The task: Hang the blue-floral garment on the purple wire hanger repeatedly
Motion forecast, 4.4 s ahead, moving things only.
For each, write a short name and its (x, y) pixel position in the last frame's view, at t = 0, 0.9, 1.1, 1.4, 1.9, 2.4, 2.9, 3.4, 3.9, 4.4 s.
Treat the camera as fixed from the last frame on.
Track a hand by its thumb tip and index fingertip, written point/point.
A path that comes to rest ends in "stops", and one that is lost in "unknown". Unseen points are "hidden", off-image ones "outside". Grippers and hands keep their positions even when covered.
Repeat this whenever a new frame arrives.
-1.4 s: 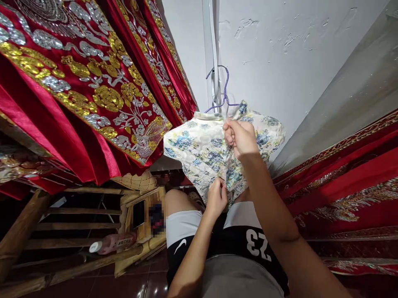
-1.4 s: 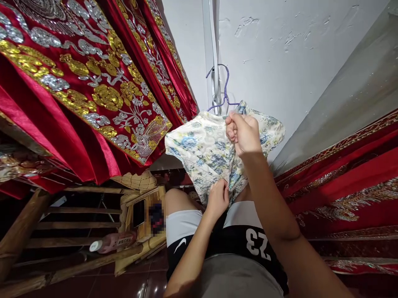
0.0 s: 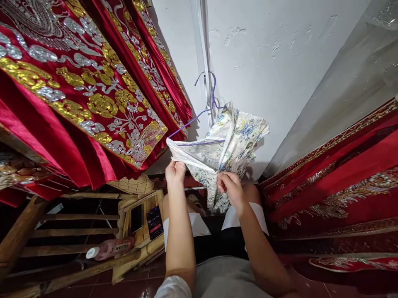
blue-floral garment: (221, 153) (213, 194) (213, 202) (220, 209) (211, 169) (210, 167) (207, 168) (216, 171) (222, 163) (227, 161)
purple wire hanger: (210, 124) (211, 119) (211, 119) (211, 119) (211, 119) (221, 122) (223, 122) (215, 124) (215, 121) (218, 121)
left hand: (172, 155)/(174, 148) (235, 185)/(242, 185) (221, 173)/(227, 164) (214, 189)/(214, 200) (183, 172)/(183, 173) (173, 151)/(178, 142) (165, 143)/(170, 146) (177, 134)/(184, 132) (168, 129)/(168, 127) (176, 135)/(180, 133)
right hand: (217, 174)/(219, 185) (227, 170)/(219, 177) unknown

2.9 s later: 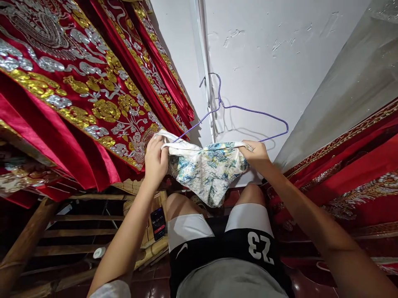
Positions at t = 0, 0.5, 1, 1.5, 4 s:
blue-floral garment: (208, 170) (217, 172) (223, 164) (228, 162) (211, 162)
purple wire hanger: (223, 124) (216, 125) (215, 123) (218, 122) (215, 122)
left hand: (167, 146)/(172, 148) (178, 136)/(185, 134) (169, 131)/(169, 129) (178, 137)/(181, 135) (212, 194)/(208, 196)
right hand: (238, 147)/(247, 154) (252, 149)/(261, 122) (262, 140)/(265, 141) (277, 124)/(258, 129) (231, 175)/(232, 188)

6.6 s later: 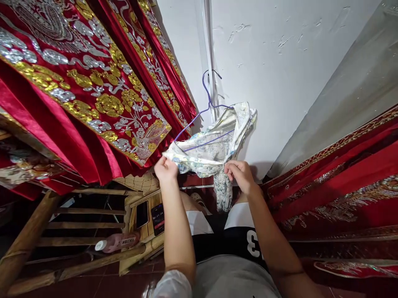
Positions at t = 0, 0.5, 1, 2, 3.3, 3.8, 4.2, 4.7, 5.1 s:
blue-floral garment: (216, 149) (229, 175) (237, 210) (209, 180) (231, 160) (223, 160) (214, 154) (176, 211) (228, 152)
purple wire hanger: (210, 123) (211, 121) (211, 121) (211, 121) (210, 119) (213, 120) (168, 125) (182, 181) (245, 116)
right hand: (227, 167)/(227, 175) (231, 188)/(238, 198) (230, 182)/(233, 182) (225, 147)/(218, 139) (267, 117)/(260, 129) (285, 121)/(271, 124) (253, 117)/(228, 128) (244, 157)/(240, 166) (303, 130)/(291, 128)

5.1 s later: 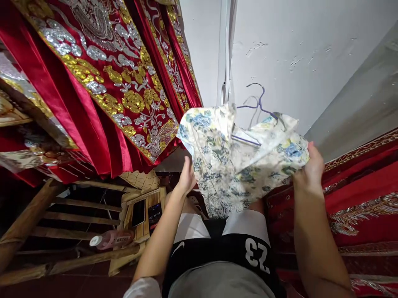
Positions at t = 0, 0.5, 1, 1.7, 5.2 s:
blue-floral garment: (235, 157) (226, 163) (218, 161) (216, 164) (231, 185)
purple wire hanger: (255, 124) (227, 130) (229, 128) (226, 129) (224, 127)
left hand: (193, 157)/(204, 157) (204, 184)/(199, 174) (218, 192)/(215, 184) (209, 188)/(201, 178) (248, 204)/(256, 207)
right hand: (308, 143)/(297, 140) (290, 148)/(280, 149) (227, 181)/(231, 194) (225, 191)/(226, 200) (248, 172)/(230, 180)

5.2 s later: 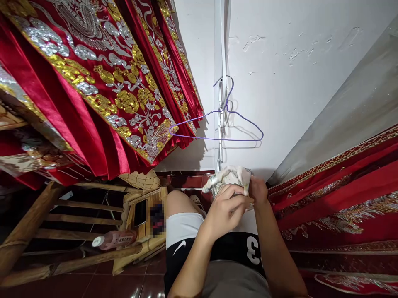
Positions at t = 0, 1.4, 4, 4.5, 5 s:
blue-floral garment: (230, 184) (218, 174) (193, 164) (214, 163) (213, 162)
purple wire hanger: (221, 125) (235, 129) hidden hidden (223, 126)
left hand: (247, 203)/(256, 206) (180, 161)/(185, 158) unknown
right hand: (247, 171)/(229, 179) (252, 153)/(253, 156) (245, 197)/(222, 186) (247, 191)/(232, 194) (225, 183)/(226, 191)

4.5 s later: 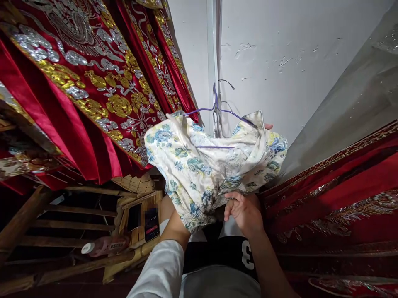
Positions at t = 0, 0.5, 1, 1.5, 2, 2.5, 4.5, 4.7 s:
blue-floral garment: (208, 166) (207, 164) (211, 166) (213, 164) (221, 159) (214, 160) (224, 198) (218, 201)
purple wire hanger: hidden (217, 129) (219, 131) (216, 129) (215, 129) (217, 117) (214, 128) (214, 128)
right hand: (240, 194)/(226, 197) (219, 186)/(220, 194) (227, 184)/(230, 194) (230, 182)/(232, 196) (214, 176)/(217, 187) (222, 123)/(220, 134) (233, 174)/(218, 184) unknown

